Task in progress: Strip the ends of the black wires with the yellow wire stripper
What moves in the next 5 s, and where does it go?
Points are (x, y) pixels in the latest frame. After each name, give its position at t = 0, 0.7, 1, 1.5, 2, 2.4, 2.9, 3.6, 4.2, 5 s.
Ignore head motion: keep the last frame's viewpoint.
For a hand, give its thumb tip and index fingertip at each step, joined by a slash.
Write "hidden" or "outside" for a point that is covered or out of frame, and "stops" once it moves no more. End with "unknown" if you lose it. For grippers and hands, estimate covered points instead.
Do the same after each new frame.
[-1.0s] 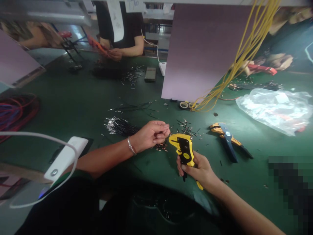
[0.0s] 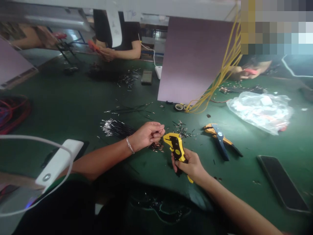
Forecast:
yellow and black wire stripper: (178, 150) (178, 150) (180, 148) (181, 146) (180, 149) (181, 147) (183, 146) (174, 160) (162, 172) (163, 171)
thin black wire: (163, 132) (164, 131) (164, 131) (164, 132) (163, 130) (164, 132) (164, 132) (159, 124) (161, 127) (166, 136)
left hand: (165, 128)/(158, 130) (166, 127)/(161, 131) (166, 128)/(160, 132) (167, 127)/(161, 132) (166, 126)/(159, 132) (167, 127)/(160, 132) (165, 127)/(158, 132) (162, 119)/(156, 126) (163, 124)/(158, 129) (167, 130)/(163, 135)
right hand: (175, 163)/(174, 157) (177, 163)/(175, 157) (178, 163)/(177, 157) (179, 160)/(177, 154) (178, 162)/(176, 156) (177, 159)/(175, 153) (184, 155)/(181, 149) (178, 170)/(173, 157) (167, 173)/(165, 163) (171, 146)/(164, 145)

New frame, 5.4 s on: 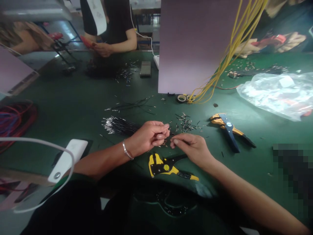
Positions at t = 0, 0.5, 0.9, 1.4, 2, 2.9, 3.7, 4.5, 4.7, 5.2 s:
yellow and black wire stripper: (166, 167) (166, 167) (166, 167) (166, 167) (166, 167) (166, 168) (188, 155) (172, 157) stops
thin black wire: (169, 132) (172, 134) (170, 127) (170, 127) (172, 133) (161, 125) (149, 135) (150, 139) (151, 139) (152, 141)
left hand: (170, 126)/(164, 132) (174, 130)/(168, 139) (171, 125)/(167, 133) (170, 125)/(166, 132) (172, 129)/(167, 130) (162, 123)/(156, 127) (148, 133)/(144, 137) (149, 135)/(145, 140) (150, 136)/(146, 141) (151, 137)/(148, 141)
right hand: (174, 140)/(170, 142) (175, 140)/(173, 141) (177, 141)/(176, 141) (178, 141)/(176, 139) (177, 139)/(176, 140) (175, 180)/(168, 159) (194, 177)/(178, 153) (174, 177)/(164, 164) (170, 174)/(161, 160) (166, 177)/(161, 163)

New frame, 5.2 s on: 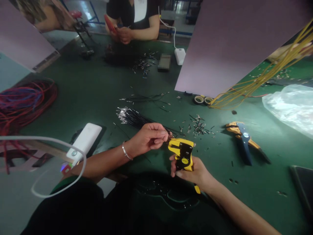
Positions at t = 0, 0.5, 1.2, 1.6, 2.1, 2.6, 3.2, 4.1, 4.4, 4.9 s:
yellow and black wire stripper: (184, 159) (184, 159) (185, 160) (183, 163) (183, 165) (184, 164) (183, 162) (185, 160) stops
right hand: (176, 173)/(171, 160) (174, 171)/(172, 162) (174, 169)/(175, 166) (173, 172)/(174, 171) (173, 179)/(175, 180) (173, 175)/(176, 176) (173, 170)/(175, 171) (174, 169)/(176, 166) (175, 170)/(176, 167) (178, 168)/(178, 166)

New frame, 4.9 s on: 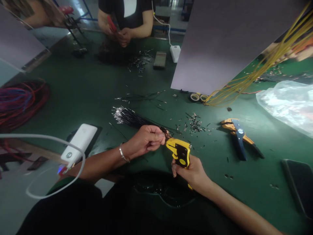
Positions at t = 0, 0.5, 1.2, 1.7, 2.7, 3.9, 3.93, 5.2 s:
yellow and black wire stripper: (182, 159) (183, 159) (194, 149) (188, 153) (186, 153) (185, 152) (186, 152) (189, 147)
thin black wire: (165, 140) (165, 141) (166, 133) (169, 136) (168, 136) stops
left hand: (167, 136)/(162, 141) (165, 139)/(161, 146) (167, 129)/(160, 134) (170, 130)/(164, 134) stops
right hand: (174, 166)/(174, 164) (180, 161)/(178, 162) (180, 159)/(181, 156) (177, 164)/(177, 160) (175, 162)/(175, 159) (173, 161)/(177, 159) (173, 161)/(177, 159) (178, 154)/(181, 152)

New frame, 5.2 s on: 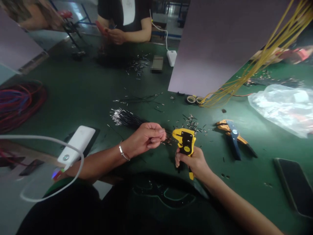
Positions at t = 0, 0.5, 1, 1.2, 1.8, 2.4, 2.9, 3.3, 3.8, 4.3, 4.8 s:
yellow and black wire stripper: (187, 148) (191, 154) (170, 166) stops
thin black wire: (165, 136) (163, 131) (164, 132) (166, 136) (174, 153) (173, 150) (173, 150) (172, 153) (172, 154) (173, 153) (171, 151)
left hand: (168, 133)/(162, 137) (164, 127)/(158, 132) (166, 129)/(161, 135) (169, 132)/(164, 138) (178, 149)/(173, 155) (176, 147)/(168, 150) (176, 146)/(168, 150) (176, 147)/(168, 150) (177, 151)/(170, 155) (178, 152)/(169, 156) (176, 150)/(167, 153)
right hand: (177, 155)/(179, 153) (182, 161)/(182, 157) (171, 171)/(167, 158) (175, 161)/(174, 156) (176, 156)/(170, 158) (177, 158)/(175, 162) (177, 159)/(176, 162) (173, 161)/(171, 162) (171, 162)/(170, 170) (175, 163)/(177, 177) (175, 162)/(175, 172)

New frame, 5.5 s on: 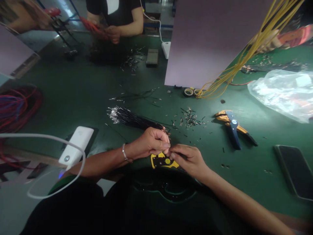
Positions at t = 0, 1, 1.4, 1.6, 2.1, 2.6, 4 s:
yellow and black wire stripper: (168, 161) (168, 161) (168, 161) (168, 161) (168, 161) (168, 161) (187, 151)
thin black wire: (169, 148) (170, 147) (169, 147) (169, 147) (168, 145) (164, 136) (160, 134)
left hand: (172, 147)/(165, 151) (173, 145)/(164, 150) (172, 146)/(163, 150) (172, 145)/(163, 149) (171, 144)/(162, 148) (165, 135)/(159, 140) (161, 129)/(156, 135)
right hand: (171, 154)/(167, 157) (175, 152)/(171, 159) (174, 154)/(173, 163) (174, 155)/(173, 163) (174, 155)/(173, 162) (174, 154)/(171, 154) (186, 170)/(178, 159)

